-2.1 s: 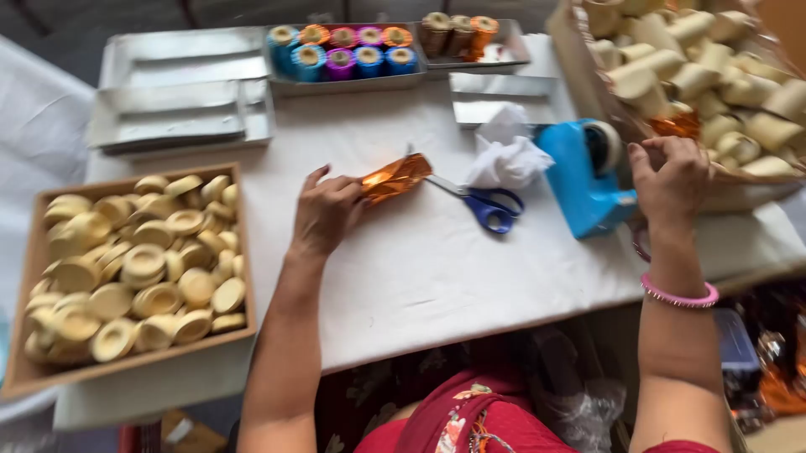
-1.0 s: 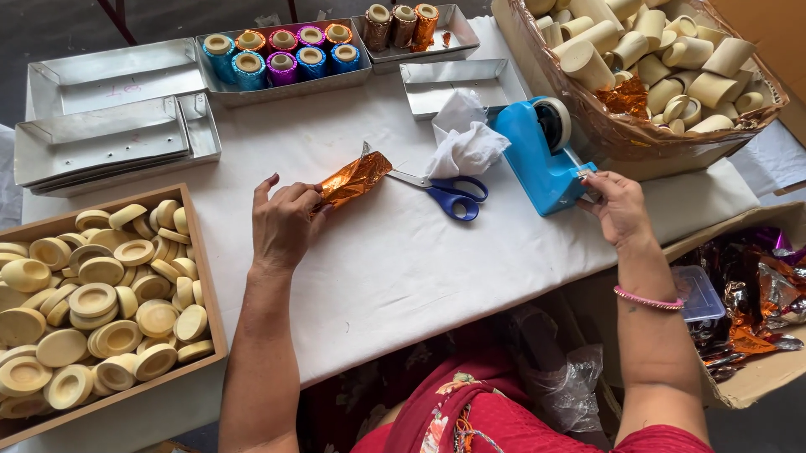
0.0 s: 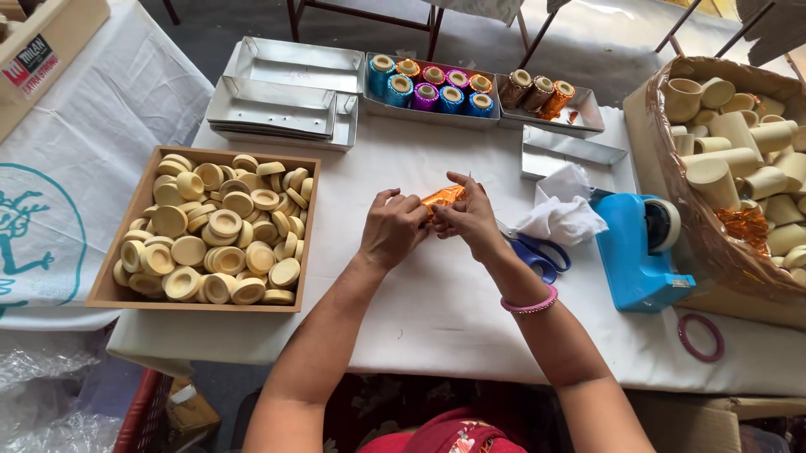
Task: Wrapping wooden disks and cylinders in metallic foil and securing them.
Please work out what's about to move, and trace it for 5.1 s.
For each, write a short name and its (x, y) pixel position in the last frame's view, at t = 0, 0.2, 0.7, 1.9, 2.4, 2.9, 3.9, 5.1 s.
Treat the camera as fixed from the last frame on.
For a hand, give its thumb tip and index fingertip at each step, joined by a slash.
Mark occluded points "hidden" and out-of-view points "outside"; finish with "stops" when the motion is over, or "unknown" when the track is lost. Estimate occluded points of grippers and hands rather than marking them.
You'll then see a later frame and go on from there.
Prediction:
orange foil-wrapped cylinder: (440, 201) (441, 199) (439, 204) (417, 198) (422, 204) (425, 202) stops
left hand: (430, 224)/(422, 217) (434, 221)/(421, 216) (427, 214)/(420, 212) (430, 218)/(405, 152) (429, 217)/(410, 182) (420, 212)/(417, 183) (434, 197)/(403, 185) (427, 192)/(424, 193)
right hand: (437, 205)/(450, 176) (433, 206)/(450, 177) (446, 218)/(451, 196) (435, 212)/(426, 195) (440, 200)/(461, 128) (435, 187)/(442, 152) (419, 201)/(439, 162) (436, 184)/(435, 180)

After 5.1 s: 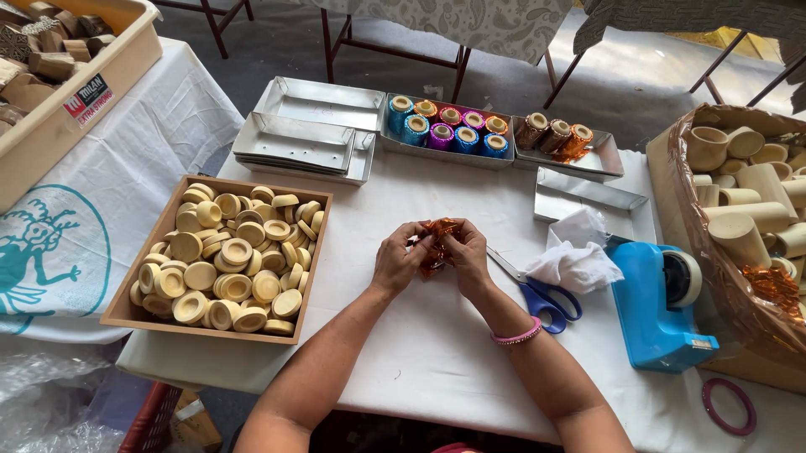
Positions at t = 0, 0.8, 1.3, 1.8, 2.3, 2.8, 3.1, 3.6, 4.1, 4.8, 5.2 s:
left hand: (431, 237)/(429, 237) (422, 233)/(424, 228) (428, 233)/(423, 231) (421, 237)/(424, 230) (421, 238)/(425, 234) (423, 233)/(424, 232) (424, 233)/(425, 229) (427, 234)/(430, 232) (433, 249)/(429, 220) (424, 245)/(431, 234) (427, 255)/(423, 248)
right hand: (442, 229)/(441, 225) (444, 241)/(447, 225) (429, 242)/(442, 214) (453, 229)/(450, 213) (438, 232)/(447, 210) (448, 232)/(443, 225) (447, 235)/(444, 229) (435, 244)/(435, 228) (436, 235)/(432, 230) (436, 250)/(427, 240) (433, 265)/(424, 250)

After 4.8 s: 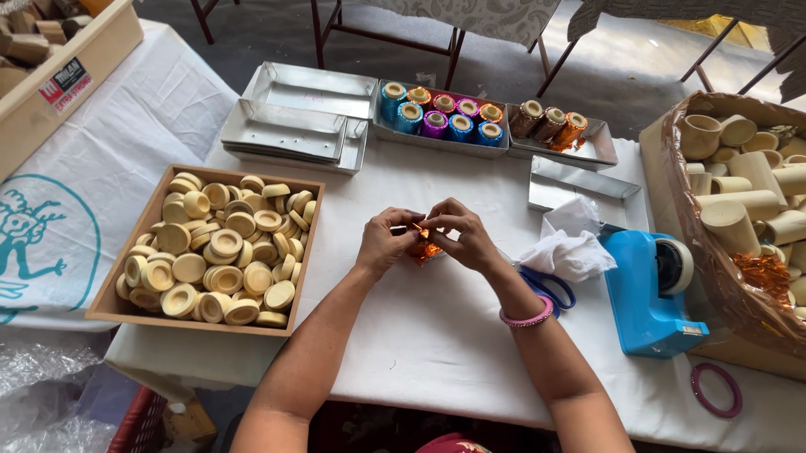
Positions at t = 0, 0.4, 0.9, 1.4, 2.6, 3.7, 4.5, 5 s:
left hand: (417, 231)/(423, 219) (420, 241)/(416, 234) (416, 245)/(421, 234) (416, 240)/(425, 226) (415, 238)/(423, 227) (418, 250)/(422, 217) (423, 250)/(414, 206) (424, 257)/(413, 213)
right hand: (429, 236)/(420, 226) (425, 251)/(417, 235) (483, 276)/(485, 264) (709, 315)/(704, 318) (658, 355)/(664, 350) (428, 233)/(443, 206) (437, 233)/(448, 209) (438, 231)/(451, 213)

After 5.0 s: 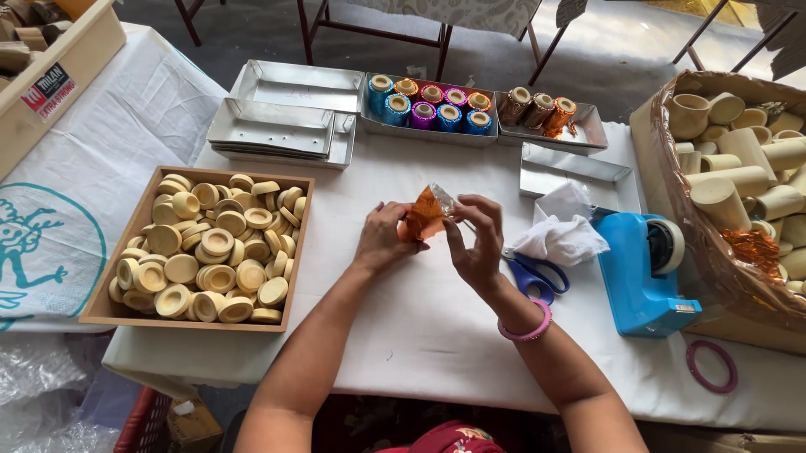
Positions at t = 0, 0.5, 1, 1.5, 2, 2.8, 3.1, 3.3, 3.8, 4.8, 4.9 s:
right hand: (442, 221)/(454, 202) (411, 261)/(433, 233) (425, 238)/(439, 230) (426, 237)/(428, 224) (419, 235)/(419, 226) (432, 232)/(445, 219) (418, 239)/(425, 231) (422, 236)/(434, 217) (418, 240)/(427, 223) (422, 235)/(428, 226) (425, 234)/(430, 218)

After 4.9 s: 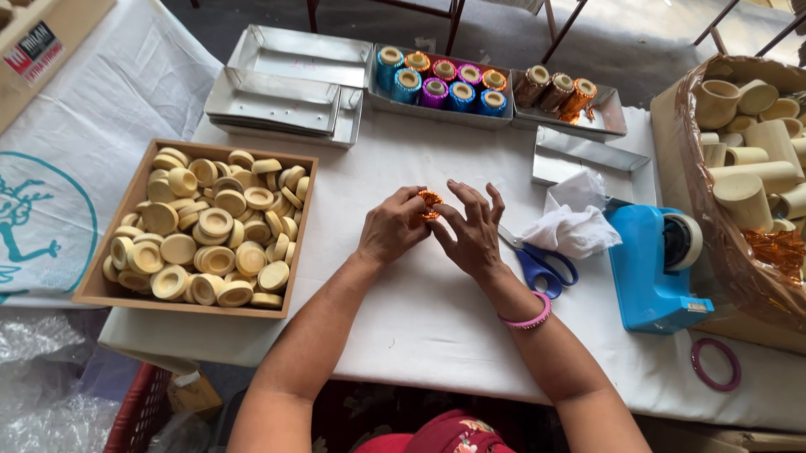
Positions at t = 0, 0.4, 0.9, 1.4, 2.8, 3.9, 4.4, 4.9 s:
round wooden disk: hidden hidden hidden hidden (434, 170) (428, 205) hidden hidden
left hand: (433, 225)/(426, 205) (433, 226)/(427, 204) (434, 227)/(426, 194) (438, 224)/(438, 202) (436, 224)/(436, 204) (437, 230)/(413, 165) stops
right hand: (429, 224)/(435, 208) (429, 223)/(434, 214) (435, 221)/(435, 200) (434, 224)/(442, 211) (437, 178)/(435, 157) (437, 210)/(429, 209) (431, 206)/(423, 202) (431, 206)/(420, 202)

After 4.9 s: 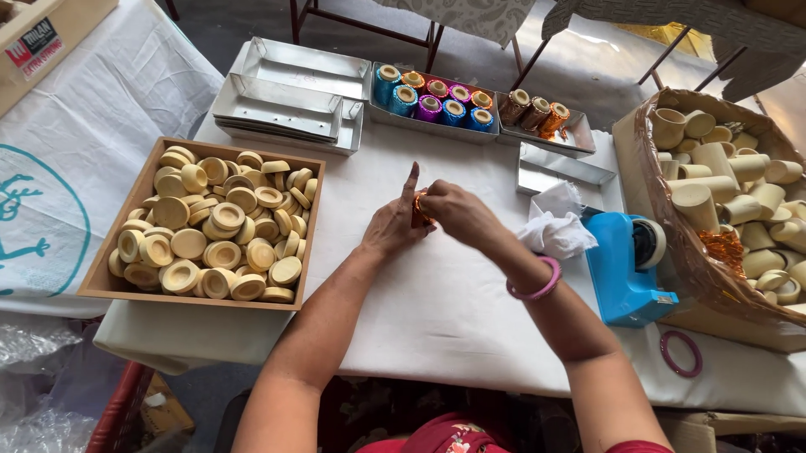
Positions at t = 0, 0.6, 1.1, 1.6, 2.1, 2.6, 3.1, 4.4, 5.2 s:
orange foil-wrapped cylinder: (422, 210) (423, 211) (455, 182) (592, 112) (576, 121) stops
round wooden disk: hidden (428, 206) (462, 176) (600, 98) (585, 109) stops
left hand: (433, 228)/(411, 166) (437, 228)/(409, 166) (444, 226)/(413, 160) (442, 220)/(434, 204) (439, 221)/(432, 209) (441, 223)/(435, 211) (447, 221)/(443, 207) (431, 204)/(417, 203) (451, 203)/(441, 196)
right hand: (430, 208)/(419, 204) (424, 224)/(430, 181) (453, 201)/(455, 161) (585, 112)/(607, 99) (573, 115)/(590, 108) (596, 108)/(592, 116) (742, 115)/(742, 122) (716, 271)/(724, 281) (602, 125)/(622, 127)

